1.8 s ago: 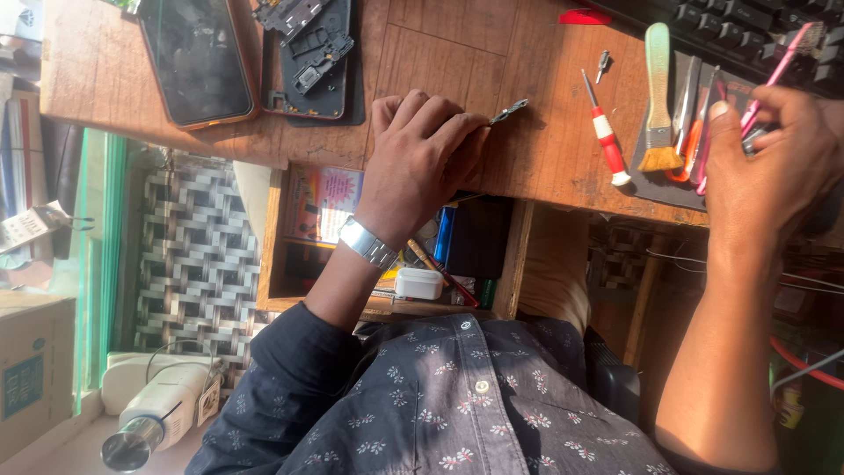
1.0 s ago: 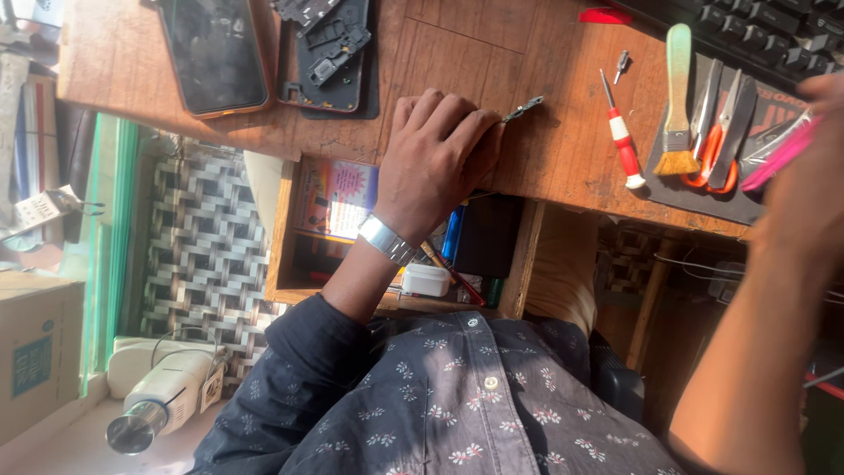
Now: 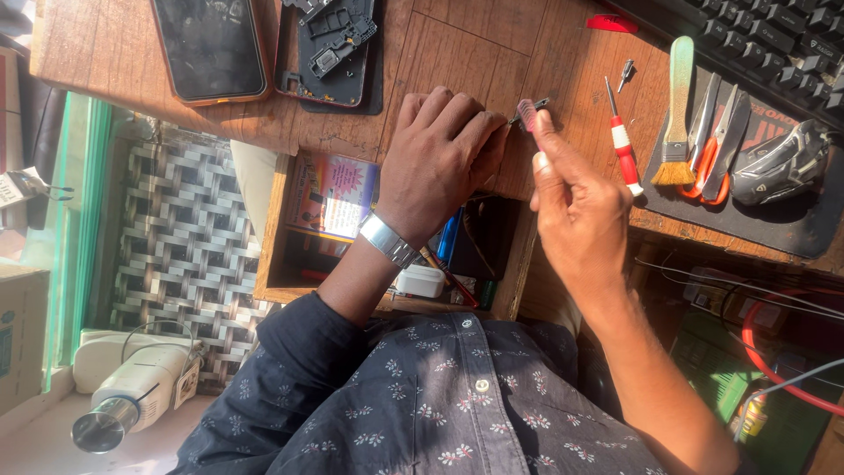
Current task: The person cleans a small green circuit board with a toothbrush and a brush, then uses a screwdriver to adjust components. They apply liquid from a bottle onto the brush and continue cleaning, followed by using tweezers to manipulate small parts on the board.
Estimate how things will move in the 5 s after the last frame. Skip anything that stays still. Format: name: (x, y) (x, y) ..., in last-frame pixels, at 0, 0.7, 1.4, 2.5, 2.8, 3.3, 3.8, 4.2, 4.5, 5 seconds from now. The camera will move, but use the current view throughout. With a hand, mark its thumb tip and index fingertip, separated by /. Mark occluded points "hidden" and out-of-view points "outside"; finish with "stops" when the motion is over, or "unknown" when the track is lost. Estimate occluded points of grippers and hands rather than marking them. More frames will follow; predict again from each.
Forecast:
pink toothbrush: (543, 152) (546, 154) (566, 148) (566, 155) (564, 157) (563, 154) (594, 142) (592, 139) (565, 158) (562, 158)
small green circuit board: (514, 120) (517, 128) (525, 131) stops
left hand: (501, 138)/(499, 117) (506, 140)/(500, 128) (514, 145)/(507, 130) stops
right hand: (539, 159)/(543, 114) (549, 159)/(547, 117) (563, 171)/(568, 125) (557, 166)/(563, 121) (561, 161)/(563, 113) (560, 163)/(564, 118) (587, 149)/(598, 105) (579, 150)/(587, 102) (571, 160)/(567, 111) (572, 160)/(564, 110)

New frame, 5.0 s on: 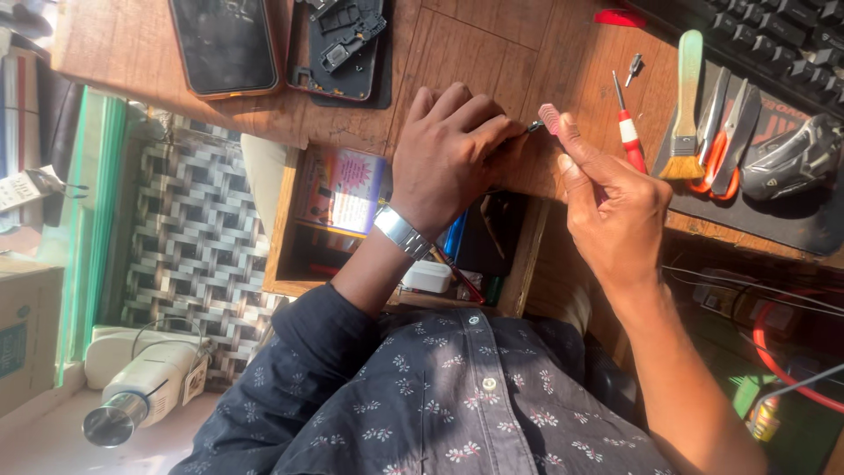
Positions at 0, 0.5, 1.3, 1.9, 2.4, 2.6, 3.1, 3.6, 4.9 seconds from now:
pink toothbrush: (568, 153) (576, 153) (642, 149) (624, 137) (625, 145) (636, 144) (635, 151) (644, 149) (644, 152)
small green circuit board: (533, 127) (533, 128) (533, 126) (539, 133) (547, 140) (547, 156) (546, 165) (549, 154) (545, 140)
left hand: (518, 142)/(514, 131) (515, 148)/(516, 133) (515, 139)/(508, 128) (521, 144)/(506, 130) (536, 165)/(524, 133) (540, 156)/(546, 135) (541, 154)/(543, 148) (535, 144)/(530, 138) (544, 171)/(535, 110)
right hand: (578, 156)/(571, 105) (578, 158)/(573, 111) (619, 150)/(646, 100) (557, 149)/(569, 127) (565, 147)/(574, 123) (567, 152)/(585, 121) (563, 159)/(577, 136) (565, 148)/(576, 123) (565, 147)/(575, 137)

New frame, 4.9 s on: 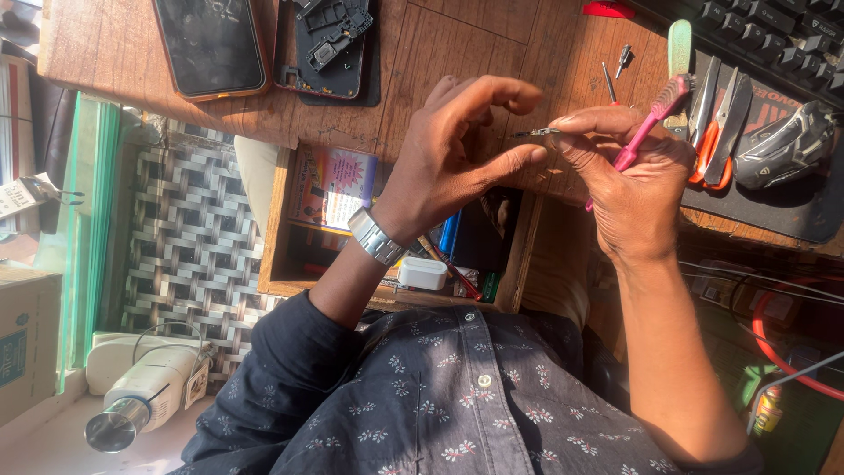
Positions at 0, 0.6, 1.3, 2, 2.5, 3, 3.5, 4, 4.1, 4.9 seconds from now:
pink toothbrush: (636, 142) (728, 114) (777, 79) (764, 91) stops
small green circuit board: (538, 133) (511, 103) (492, 117) (494, 118) (494, 120) (501, 120) (493, 122) stops
red and white screwdriver: (613, 100) (613, 100) (613, 100) (635, 112) (790, 96) (615, 85) (593, 80) (595, 79) (594, 78) (589, 74)
left hand: (538, 164)/(527, 104) (497, 128)/(500, 99) (475, 145)/(465, 111) (473, 139)/(465, 104) (453, 114)/(458, 83) (487, 135)/(482, 116) (489, 158)/(492, 128) stops
right hand: (558, 141)/(568, 130) (699, 107)/(725, 64) (700, 124)/(723, 93) (610, 119)/(620, 112) (697, 122)/(709, 113) (546, 113)/(557, 99) (520, 115)/(530, 111) stops

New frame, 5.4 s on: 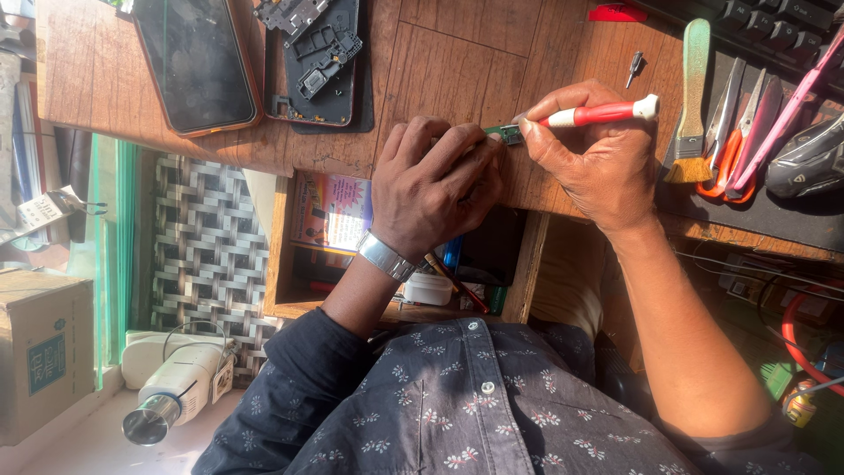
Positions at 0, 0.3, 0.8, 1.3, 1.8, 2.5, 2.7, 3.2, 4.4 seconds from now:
small green circuit board: (497, 135) (498, 134) (498, 134) (499, 134) (497, 133) (495, 131) (493, 131) (496, 130) (516, 134)
red and white screwdriver: (585, 115) (587, 114) (585, 114) (589, 114) (587, 114) (576, 116) (571, 115) (573, 113) (656, 118)
left hand: (493, 169)/(496, 138) (492, 167)/(496, 139) (493, 170)/(495, 139) (495, 166)/(496, 139) (495, 165)/(498, 139) (497, 173)/(502, 139) (497, 173)/(499, 145) (497, 172)/(501, 139) (493, 158)/(496, 107)
right hand: (527, 127)/(536, 120) (528, 127)/(536, 120) (528, 125)/(536, 120) (530, 124)/(539, 117) (529, 126)/(537, 119) (518, 126)/(530, 118) (517, 127)/(527, 117) (515, 126)/(525, 116) (585, 106)/(612, 102)

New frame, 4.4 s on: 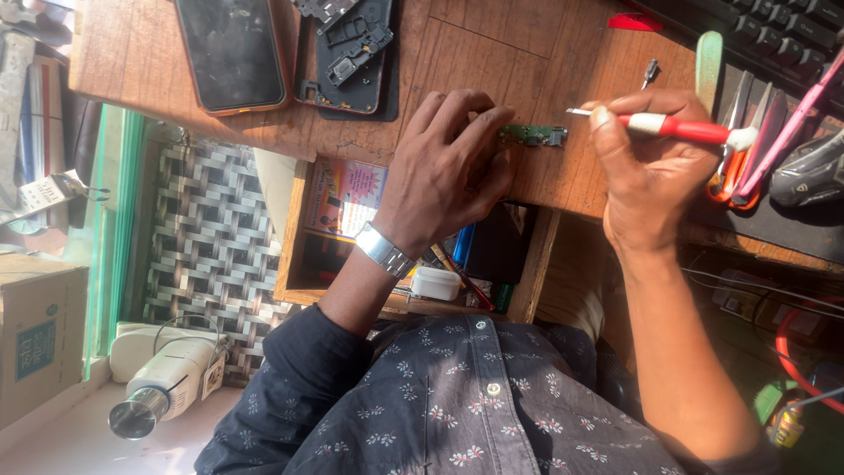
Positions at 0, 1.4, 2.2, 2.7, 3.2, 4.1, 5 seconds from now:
small green circuit board: (530, 135) (516, 108) (516, 106) (514, 108) stops
red and white screwdriver: (665, 125) (596, 146) (597, 140) (594, 143) (592, 143) (582, 149) (580, 165)
left hand: (505, 158)/(511, 108) (504, 168)/(511, 141) (499, 166)/(512, 136) (499, 163)/(510, 136) (498, 164)/(508, 137) (493, 169)/(504, 145) (494, 169)/(496, 154)
right hand: (597, 112)/(622, 109) (542, 136)/(556, 137) (543, 133)/(560, 129) (543, 131)/(557, 128) (541, 132)/(556, 127) (533, 140)/(544, 133) (528, 156)/(538, 153)

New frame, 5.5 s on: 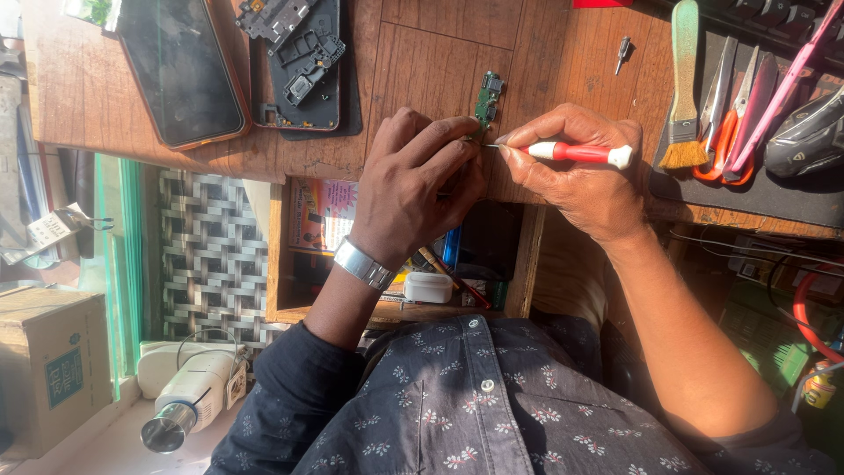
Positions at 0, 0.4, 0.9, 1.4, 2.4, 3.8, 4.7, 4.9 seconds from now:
small green circuit board: (487, 104) (487, 102) (490, 81) (492, 66) (485, 84) stops
red and white screwdriver: (559, 152) (562, 148) (571, 115) (587, 45) (579, 52) (566, 64) (572, 55) (567, 57)
left hand: (477, 168)/(475, 152) (475, 165)/(475, 151) (484, 141)/(482, 119) (503, 104)/(485, 26) (479, 103)/(488, 77) (474, 116)/(479, 91) (480, 108)/(482, 90) (481, 108)/(483, 90)
right hand: (506, 152)/(515, 145) (507, 150)/(516, 142) (517, 114)/(526, 106) (532, 40)/(543, 29) (523, 76)/(545, 59) (515, 83)/(530, 82) stops

